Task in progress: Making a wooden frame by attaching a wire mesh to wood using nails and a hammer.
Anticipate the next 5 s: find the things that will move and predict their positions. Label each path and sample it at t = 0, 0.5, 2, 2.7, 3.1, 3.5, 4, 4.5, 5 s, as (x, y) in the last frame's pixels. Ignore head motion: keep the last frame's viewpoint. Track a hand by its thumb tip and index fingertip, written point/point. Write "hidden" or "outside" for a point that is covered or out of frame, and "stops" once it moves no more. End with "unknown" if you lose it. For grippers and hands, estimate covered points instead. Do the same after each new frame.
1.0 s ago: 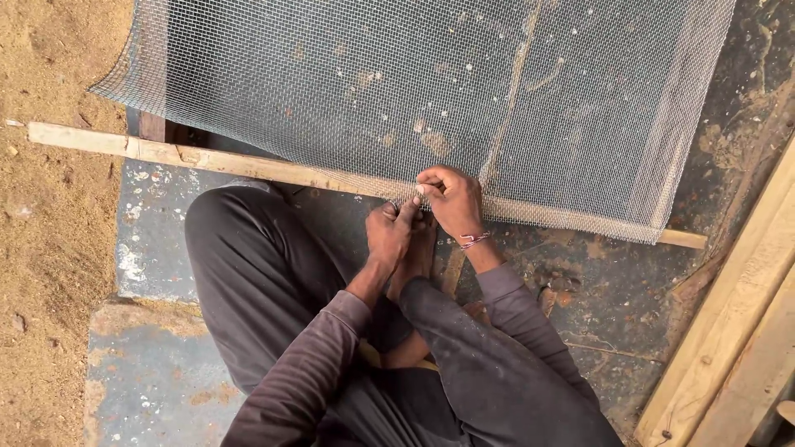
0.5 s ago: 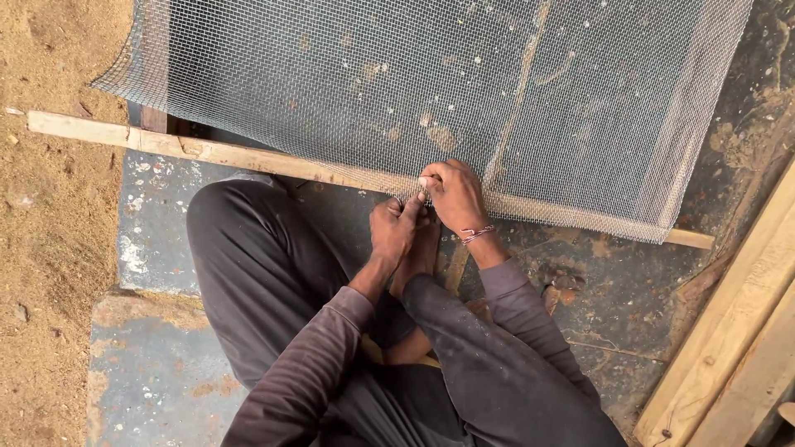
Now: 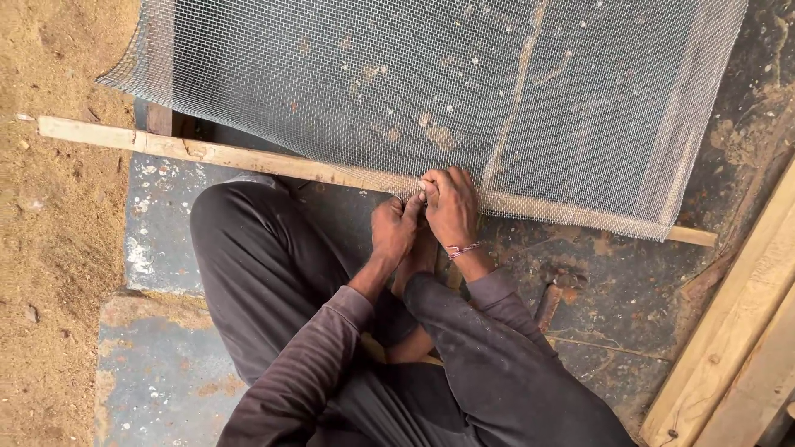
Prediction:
hammer with wooden handle: (550, 302) (550, 302) (550, 302) (550, 302) (550, 302) (550, 302) (559, 289) (580, 284) (474, 199)
wire mesh sheet: (429, 77) (442, 66) (449, 48) (456, 41) (456, 44) (449, 39) (444, 42) (438, 32) (435, 47)
left hand: (420, 196)/(408, 221) (418, 162)/(418, 162) (423, 165)/(417, 158) (421, 169)/(415, 164) (422, 166)/(422, 161) (418, 170)/(421, 158) (421, 172)/(422, 161) (419, 172)/(420, 160) (415, 172)/(415, 161)
right hand: (421, 183)/(429, 181) (430, 179)/(431, 168) (435, 198)/(424, 207) (433, 180)/(418, 197) (435, 179)/(421, 199) (436, 181)/(420, 199) (533, 276)/(567, 282) (569, 294)/(561, 282) (472, 244)/(473, 224)

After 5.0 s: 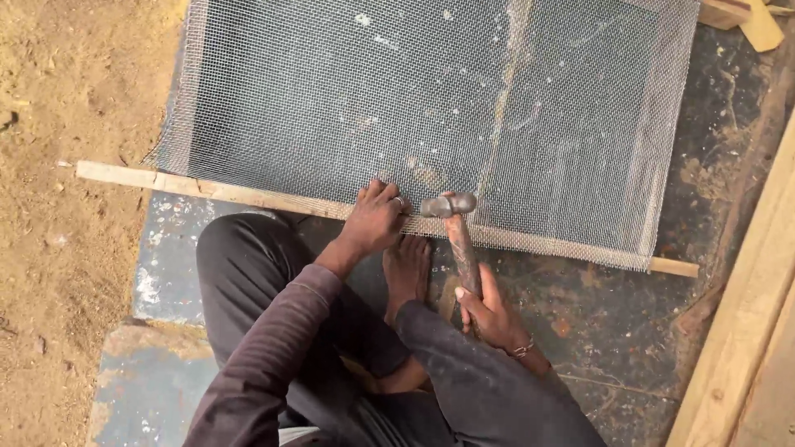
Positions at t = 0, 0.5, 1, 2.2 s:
hammer with wooden handle: (461, 246) (451, 247) (466, 242) (479, 260)
right hand: (459, 289)/(462, 269) (455, 291)/(465, 261) (464, 290)/(468, 260) (470, 302)/(478, 281)

